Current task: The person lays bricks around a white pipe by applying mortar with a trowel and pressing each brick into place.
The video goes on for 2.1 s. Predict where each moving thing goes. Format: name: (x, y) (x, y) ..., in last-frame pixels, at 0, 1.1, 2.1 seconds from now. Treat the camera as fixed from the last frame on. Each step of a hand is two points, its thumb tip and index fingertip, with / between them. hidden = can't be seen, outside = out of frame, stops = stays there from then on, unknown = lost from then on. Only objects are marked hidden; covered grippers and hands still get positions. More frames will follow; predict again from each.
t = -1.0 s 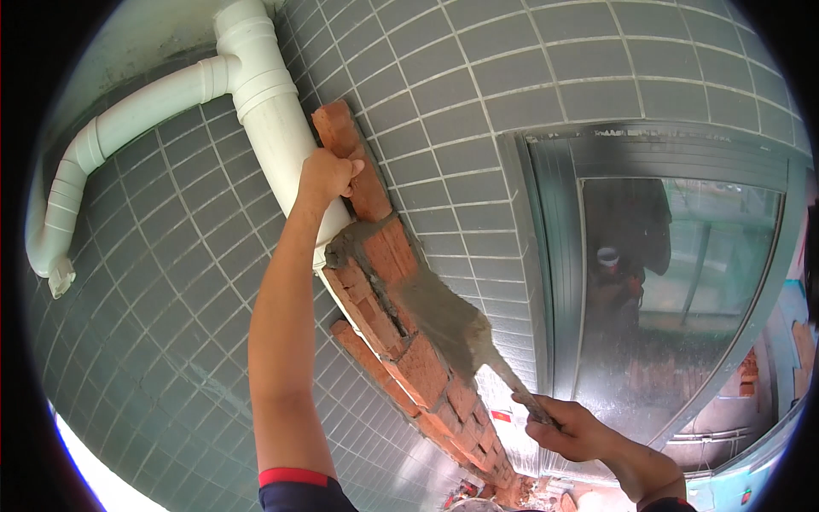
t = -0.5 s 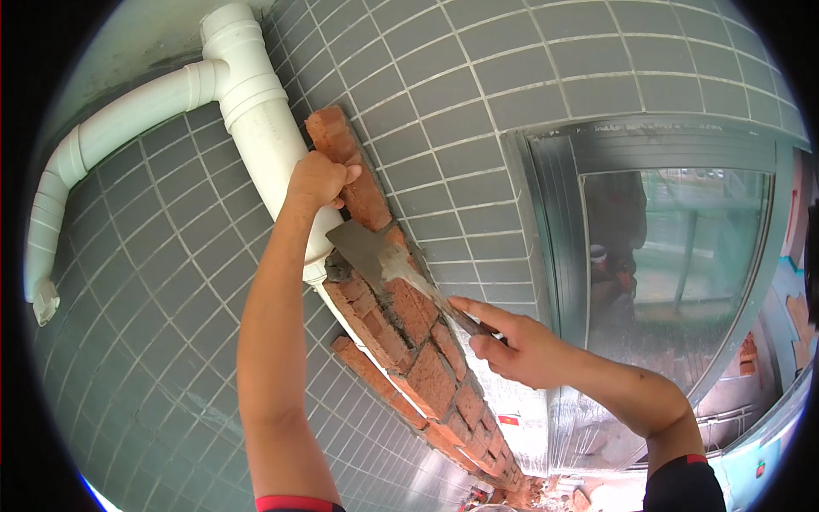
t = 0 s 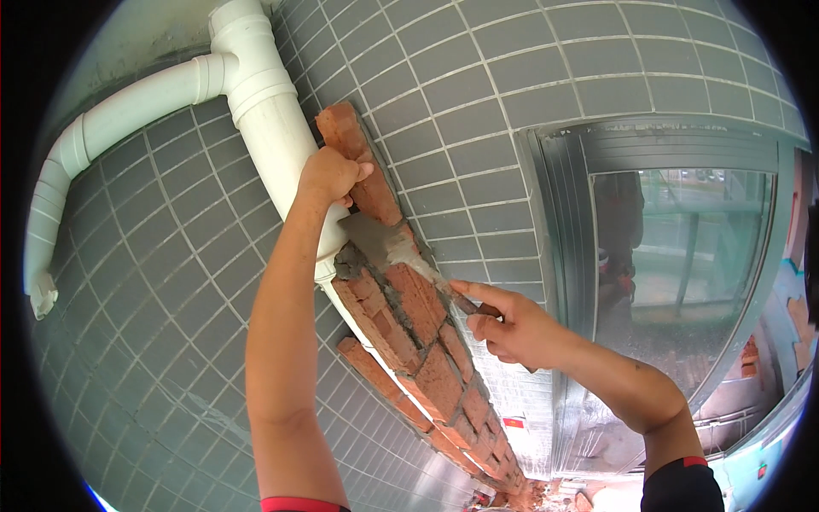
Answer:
metal bricklaying trowel: (399, 252) (440, 180) (376, 178)
left hand: (369, 166)/(349, 186) (379, 169)/(354, 187) (382, 188)/(352, 176)
right hand: (477, 327)/(455, 297) (544, 305)/(525, 235) (479, 218)/(438, 186)

